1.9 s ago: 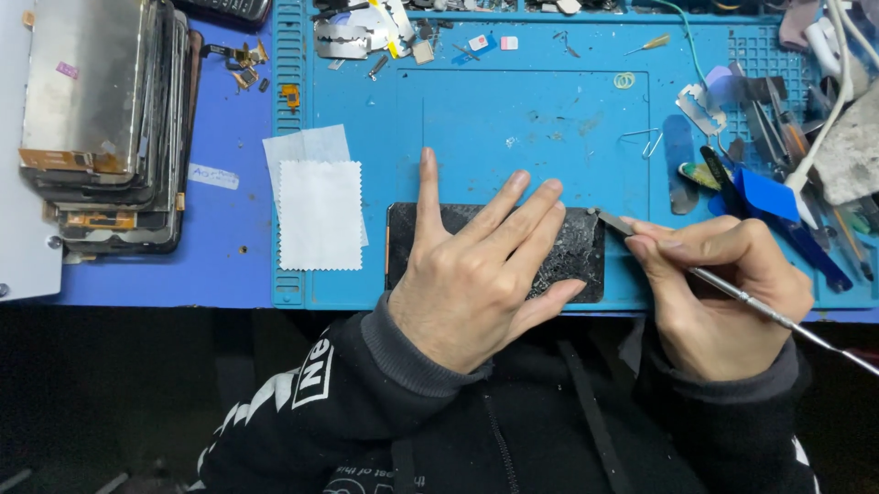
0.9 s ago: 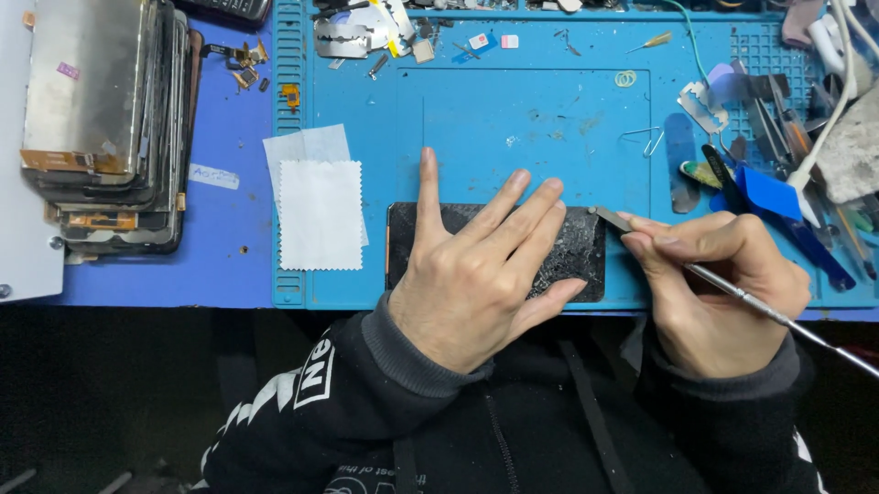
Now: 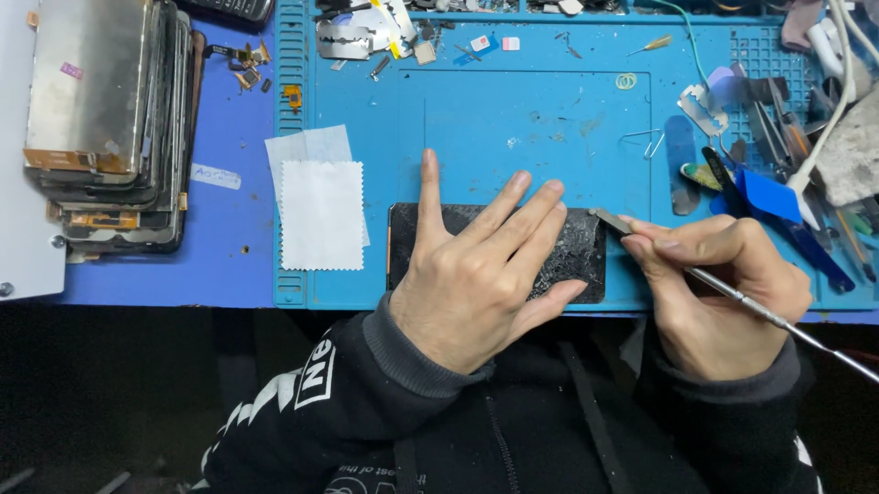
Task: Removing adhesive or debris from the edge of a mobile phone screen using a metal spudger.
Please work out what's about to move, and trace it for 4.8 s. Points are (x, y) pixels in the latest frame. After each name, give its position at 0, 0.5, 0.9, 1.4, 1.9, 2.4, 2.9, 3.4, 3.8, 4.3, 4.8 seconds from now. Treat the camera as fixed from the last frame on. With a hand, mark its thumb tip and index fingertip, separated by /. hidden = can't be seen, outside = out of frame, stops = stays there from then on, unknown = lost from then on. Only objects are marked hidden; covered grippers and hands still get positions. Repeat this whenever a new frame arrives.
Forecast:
metal spudger: (750, 302) (749, 302) (753, 303) (749, 301) (745, 298) (760, 302) (746, 304) (750, 301) (818, 228) (779, 197) (775, 196)
right hand: (630, 233)/(674, 250) (633, 234)/(674, 253) (634, 233)/(678, 253) (634, 231)/(677, 256) (631, 232)/(674, 252) (645, 238)/(690, 256) (630, 240)/(673, 261) (634, 238)/(682, 260) (690, 208)/(730, 199) (666, 208)/(704, 209) (666, 209)/(704, 208)

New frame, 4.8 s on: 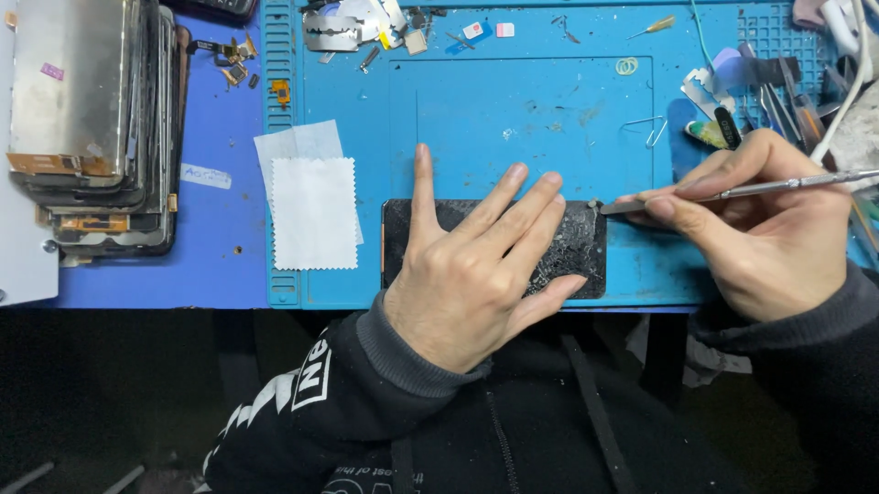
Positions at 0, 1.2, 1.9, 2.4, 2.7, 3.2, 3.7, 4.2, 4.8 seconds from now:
metal spudger: (783, 184) (773, 200) (783, 189) (787, 192) (765, 214) (770, 208) (783, 199) (774, 210) (767, 217)
right hand: (668, 200)/(707, 198) (653, 206)/(687, 204) (667, 203)/(700, 200) (659, 209)/(697, 212) (651, 215)/(683, 213) (654, 214)/(687, 215) (657, 210)/(694, 212) (658, 210)/(694, 216) (653, 213)/(686, 212)

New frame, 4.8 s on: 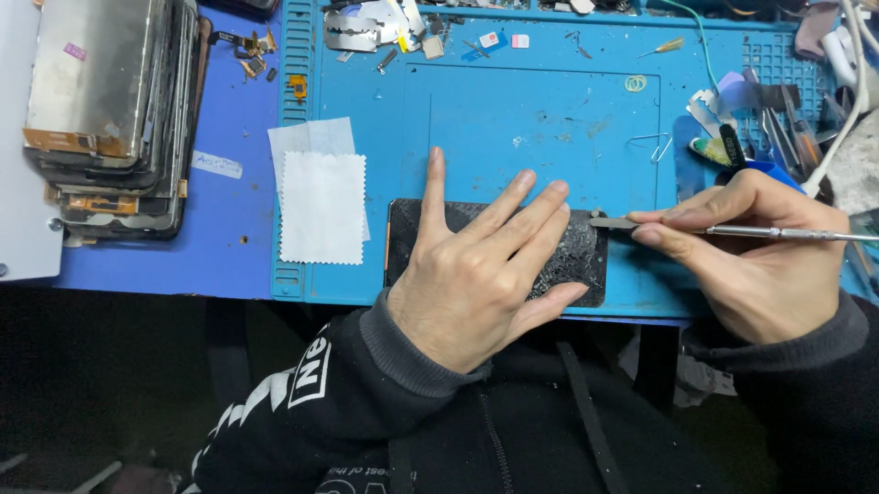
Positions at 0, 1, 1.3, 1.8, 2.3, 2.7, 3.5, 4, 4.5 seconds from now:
metal spudger: (765, 233) (789, 206) (768, 213) (776, 205) (770, 207) (771, 211) (768, 215) (769, 219) (786, 212)

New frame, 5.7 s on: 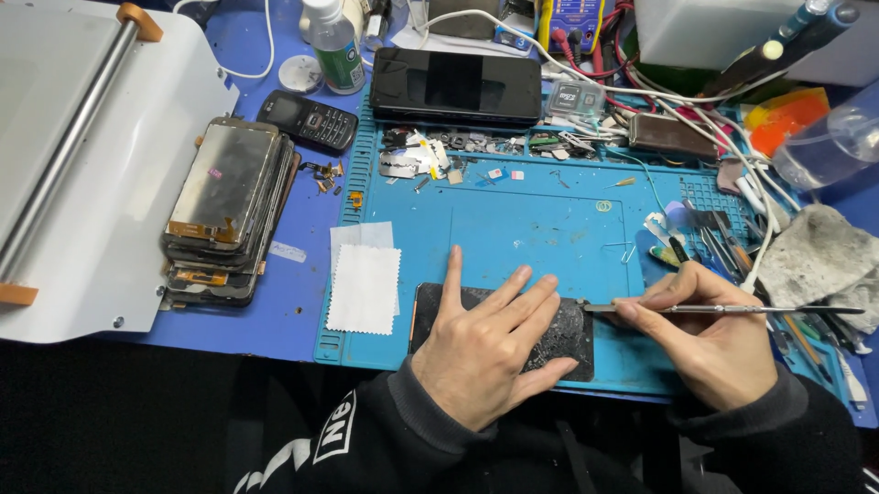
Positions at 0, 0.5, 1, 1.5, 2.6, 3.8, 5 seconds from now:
metal spudger: (722, 309) (711, 318) (708, 326) (718, 325) (713, 331) (707, 344) (699, 342)
right hand: (628, 313)/(653, 312) (621, 321)/(647, 324) (625, 325)/(647, 323) (630, 327)/(654, 329) (631, 329)/(662, 335) (622, 327)/(656, 337) (614, 326)/(646, 334)

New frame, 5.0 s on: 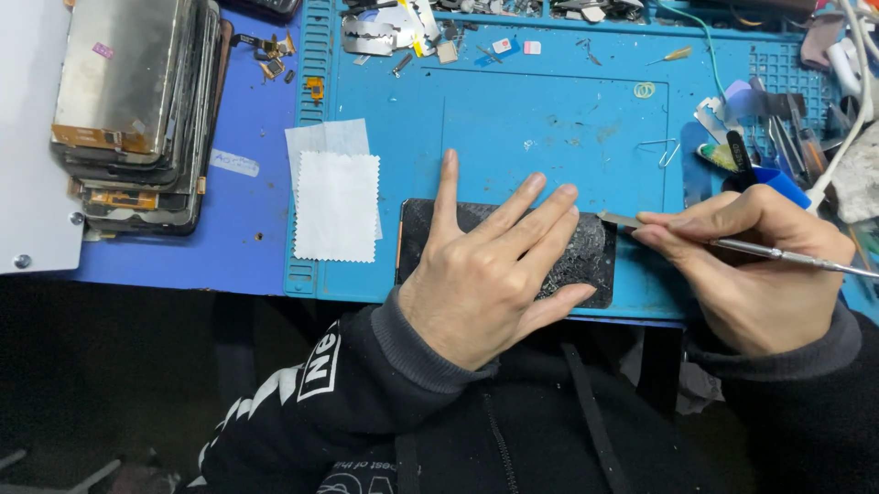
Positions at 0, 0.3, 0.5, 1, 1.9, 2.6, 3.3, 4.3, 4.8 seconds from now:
metal spudger: (769, 251) (773, 254) (767, 255) (778, 257) (783, 254) (762, 258) (807, 220) (784, 251) (786, 259)
right hand: (655, 228)/(697, 239) (659, 228)/(699, 241) (658, 232)/(698, 246) (663, 232)/(701, 242) (674, 224)/(711, 239) (654, 239)/(675, 238) (696, 216)/(733, 188) (675, 230)/(721, 244) (674, 229)/(715, 245)

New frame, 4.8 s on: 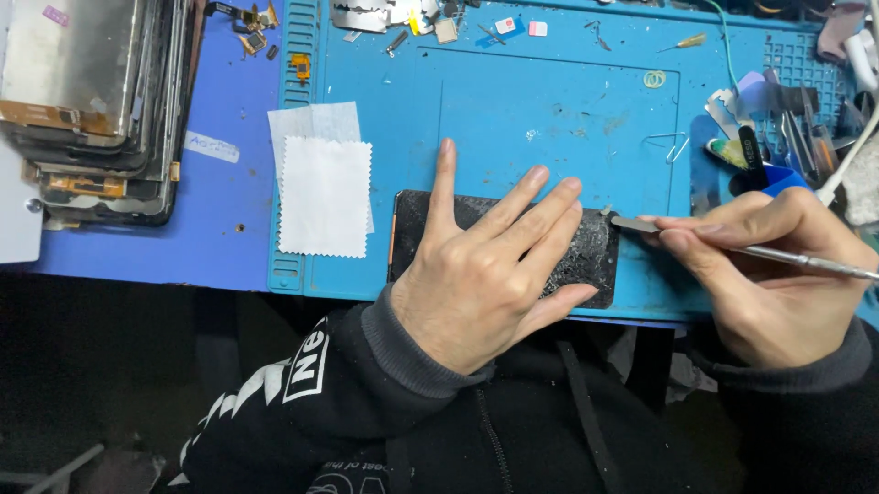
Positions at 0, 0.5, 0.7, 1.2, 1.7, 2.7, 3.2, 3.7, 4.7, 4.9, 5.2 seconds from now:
metal spudger: (794, 259) (782, 259) (780, 264) (784, 261) (781, 272) (781, 266) (800, 263) (777, 261) (766, 251) (780, 246) (768, 246)
right hand: (679, 227)/(721, 244) (672, 235)/(714, 246) (667, 243)/(706, 247) (673, 233)/(711, 244) (666, 247)/(703, 248) (667, 233)/(704, 244) (678, 229)/(712, 250) (669, 238)/(684, 236) (660, 230)/(679, 231) (671, 228)/(693, 232) (663, 227)/(682, 225)

